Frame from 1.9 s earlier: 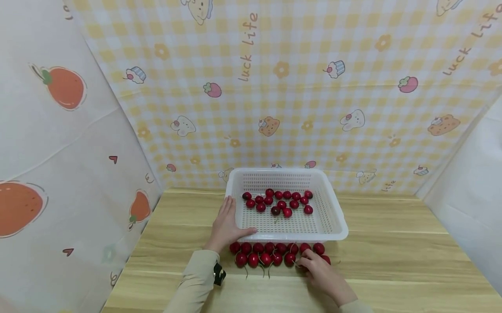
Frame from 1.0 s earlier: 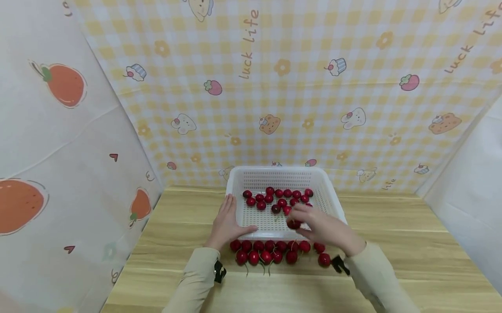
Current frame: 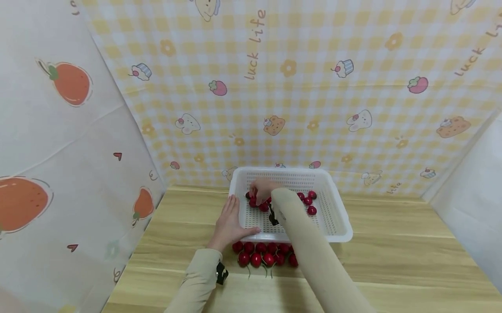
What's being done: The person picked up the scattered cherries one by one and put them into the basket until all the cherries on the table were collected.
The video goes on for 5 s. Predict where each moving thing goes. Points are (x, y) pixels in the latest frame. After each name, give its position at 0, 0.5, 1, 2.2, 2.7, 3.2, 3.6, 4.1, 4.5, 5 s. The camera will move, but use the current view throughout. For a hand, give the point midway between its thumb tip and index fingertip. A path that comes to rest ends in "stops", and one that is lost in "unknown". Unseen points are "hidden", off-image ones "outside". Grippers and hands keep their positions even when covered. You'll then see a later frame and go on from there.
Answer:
red cherry: (253, 193) (250, 201) (254, 210) stops
red cherry: (329, 262) (329, 262) (329, 262) (329, 262) (326, 265) (330, 264) (331, 265) (329, 250) (316, 204) (302, 190)
right hand: (252, 202) (249, 207) (247, 208) (306, 243) (319, 269) (326, 268) (327, 269) (322, 255) (310, 209) (300, 194)

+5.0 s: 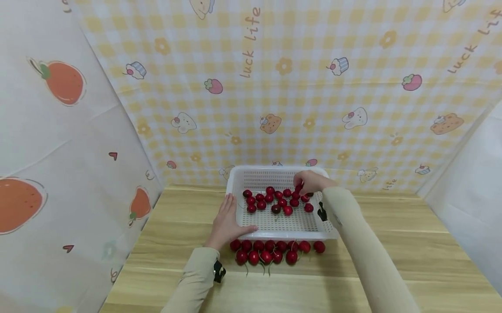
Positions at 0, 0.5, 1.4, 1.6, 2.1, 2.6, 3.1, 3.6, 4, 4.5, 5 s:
red cherry: (299, 188) (294, 201) (297, 212) stops
red cherry: (319, 247) (319, 247) (319, 247) (319, 247) (319, 247) (320, 248) (320, 252) (322, 255) (325, 256) (315, 190) (304, 196)
right hand: (296, 192) (296, 204) (294, 191) (309, 207) (322, 255) (319, 254) (318, 256) (320, 260) (321, 262) (309, 195) (301, 197)

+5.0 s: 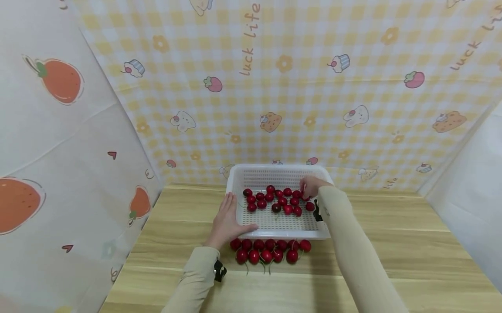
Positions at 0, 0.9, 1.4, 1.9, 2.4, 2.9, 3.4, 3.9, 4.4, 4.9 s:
red cherry: (305, 246) (305, 246) (305, 246) (304, 246) (306, 250) (312, 258) (314, 240) (312, 183) (309, 192) (311, 204)
right hand: (302, 196) (294, 185) (292, 222) (300, 258) (303, 255) (309, 262) (308, 246) (308, 187) (310, 196) (307, 192)

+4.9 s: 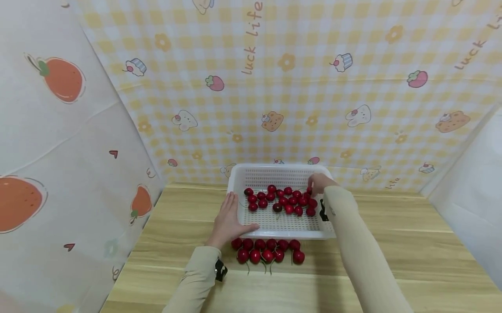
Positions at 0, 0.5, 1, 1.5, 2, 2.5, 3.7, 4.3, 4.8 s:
red cherry: (298, 256) (298, 256) (298, 256) (299, 257) (299, 260) (302, 260) (295, 199) (273, 188) (270, 194)
right hand: (309, 192) (309, 194) (304, 249) (295, 263) (296, 266) (300, 266) (291, 204) (272, 195) (269, 201)

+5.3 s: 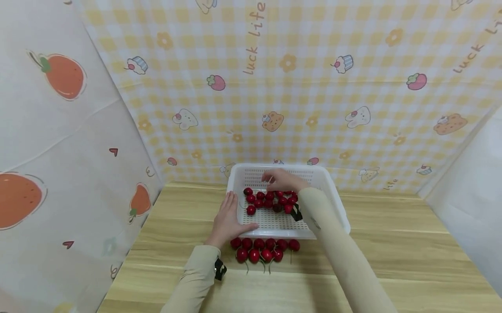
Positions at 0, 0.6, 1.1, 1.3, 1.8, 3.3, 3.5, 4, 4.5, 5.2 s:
red cherry: (294, 245) (294, 245) (294, 244) (295, 245) (298, 256) (277, 182) (272, 183) (264, 184) (263, 190) (263, 190)
right hand: (261, 187) (288, 254) (288, 260) (289, 259) (293, 262) (273, 187) (268, 187) (260, 189) (257, 180) (275, 265)

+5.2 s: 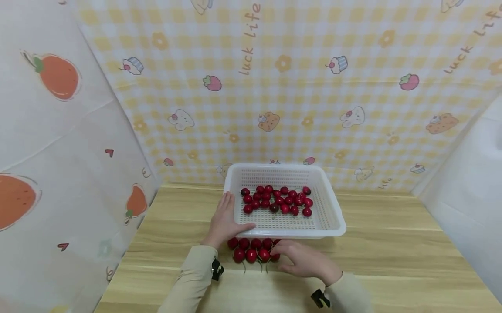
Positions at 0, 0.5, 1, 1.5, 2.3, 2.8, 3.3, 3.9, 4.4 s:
red cherry: (278, 243) (281, 243) (289, 256) (289, 261) (258, 199) (248, 201) (246, 204) stops
right hand: (272, 264) (278, 259) (284, 263) (283, 267) (253, 205) (247, 207) (243, 210) (242, 210) (264, 242)

